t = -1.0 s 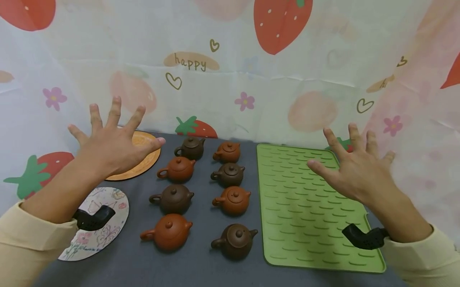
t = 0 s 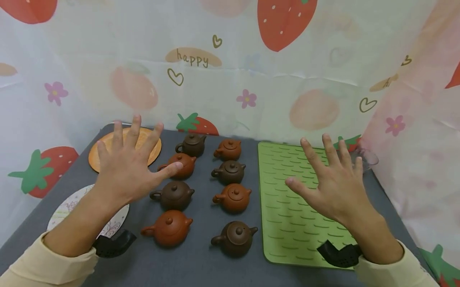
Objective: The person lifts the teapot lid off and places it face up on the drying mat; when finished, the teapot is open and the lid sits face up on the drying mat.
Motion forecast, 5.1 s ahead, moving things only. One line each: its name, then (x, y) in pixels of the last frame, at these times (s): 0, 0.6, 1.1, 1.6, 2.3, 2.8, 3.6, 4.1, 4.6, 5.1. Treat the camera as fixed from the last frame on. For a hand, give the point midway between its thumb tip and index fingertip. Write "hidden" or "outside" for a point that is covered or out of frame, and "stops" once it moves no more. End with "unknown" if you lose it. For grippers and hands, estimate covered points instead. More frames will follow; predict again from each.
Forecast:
dark brown teapot lid: (239, 232) (239, 232) (239, 232) (239, 232) (239, 232) (239, 232) (239, 232) (234, 232) (235, 228) (243, 220)
left hand: (172, 144) (186, 164) (195, 176) (205, 185) (220, 208) (224, 221) (222, 231) stops
right hand: (289, 159) (277, 172) (267, 182) (259, 191) (248, 202) (240, 211) (233, 222) (233, 226) (236, 220) (247, 216)

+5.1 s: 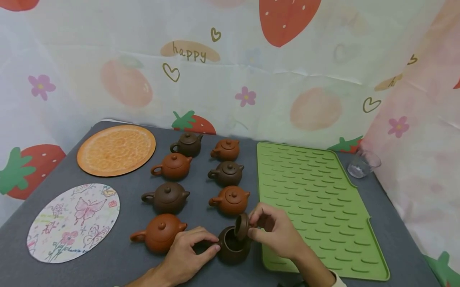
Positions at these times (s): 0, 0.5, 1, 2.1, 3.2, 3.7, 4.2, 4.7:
dark brown teapot lid: (242, 226) (246, 218) (264, 208) (321, 219) (352, 237) (350, 246) (347, 250) (346, 250)
right hand: (246, 221) (247, 207) (263, 204) (313, 213) (339, 228) (337, 236) (333, 238) (339, 235)

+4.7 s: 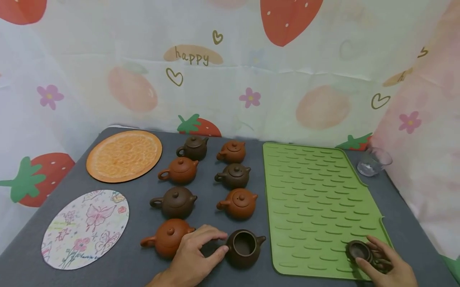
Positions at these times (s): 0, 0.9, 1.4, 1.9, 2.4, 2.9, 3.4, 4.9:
left hand: (227, 236) (175, 205) (146, 204) (144, 207) (151, 215) (155, 223) (157, 229) (155, 230)
right hand: (350, 236) (348, 218) (331, 212) (292, 209) (253, 208) (212, 211) (183, 214) (169, 226)

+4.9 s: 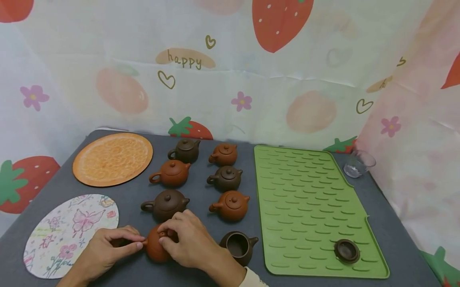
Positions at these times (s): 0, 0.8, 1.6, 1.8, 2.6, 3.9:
large red clay teapot lid: (160, 237) (156, 236) (162, 227) (165, 224) (186, 216) (251, 215)
right hand: (161, 230) (162, 226) (171, 213) (170, 211) (187, 205) (247, 206)

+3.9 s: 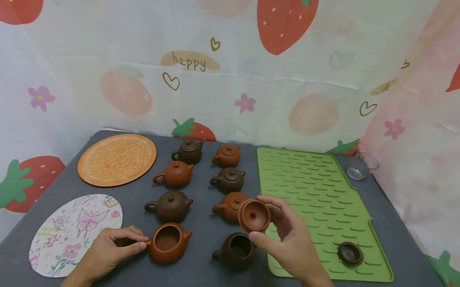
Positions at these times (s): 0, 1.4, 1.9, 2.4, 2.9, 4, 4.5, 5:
large red clay teapot lid: (254, 216) (305, 236) (303, 243) stops
left hand: (150, 234) (150, 234) (150, 235) (149, 235) (150, 234) (150, 233) (151, 221) (177, 198)
right hand: (251, 208) (296, 227) (292, 234) (291, 237) (288, 239) (290, 236) (307, 226) (304, 204)

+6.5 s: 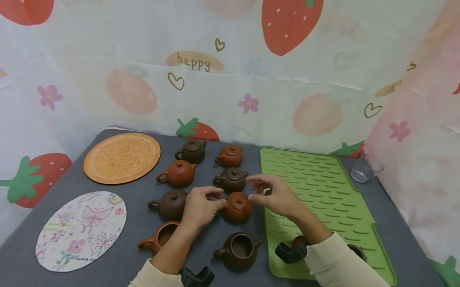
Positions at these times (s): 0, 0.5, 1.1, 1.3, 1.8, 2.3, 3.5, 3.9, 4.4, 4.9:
small red clay teapot lid: (239, 202) (239, 202) (238, 202) (238, 202) (239, 198) (239, 193) (244, 188) (252, 186) (266, 186) (288, 187)
right hand: (243, 186) (237, 190) (234, 196) (234, 196) (236, 192) (239, 189) (243, 183) (245, 184) (259, 183) (279, 185)

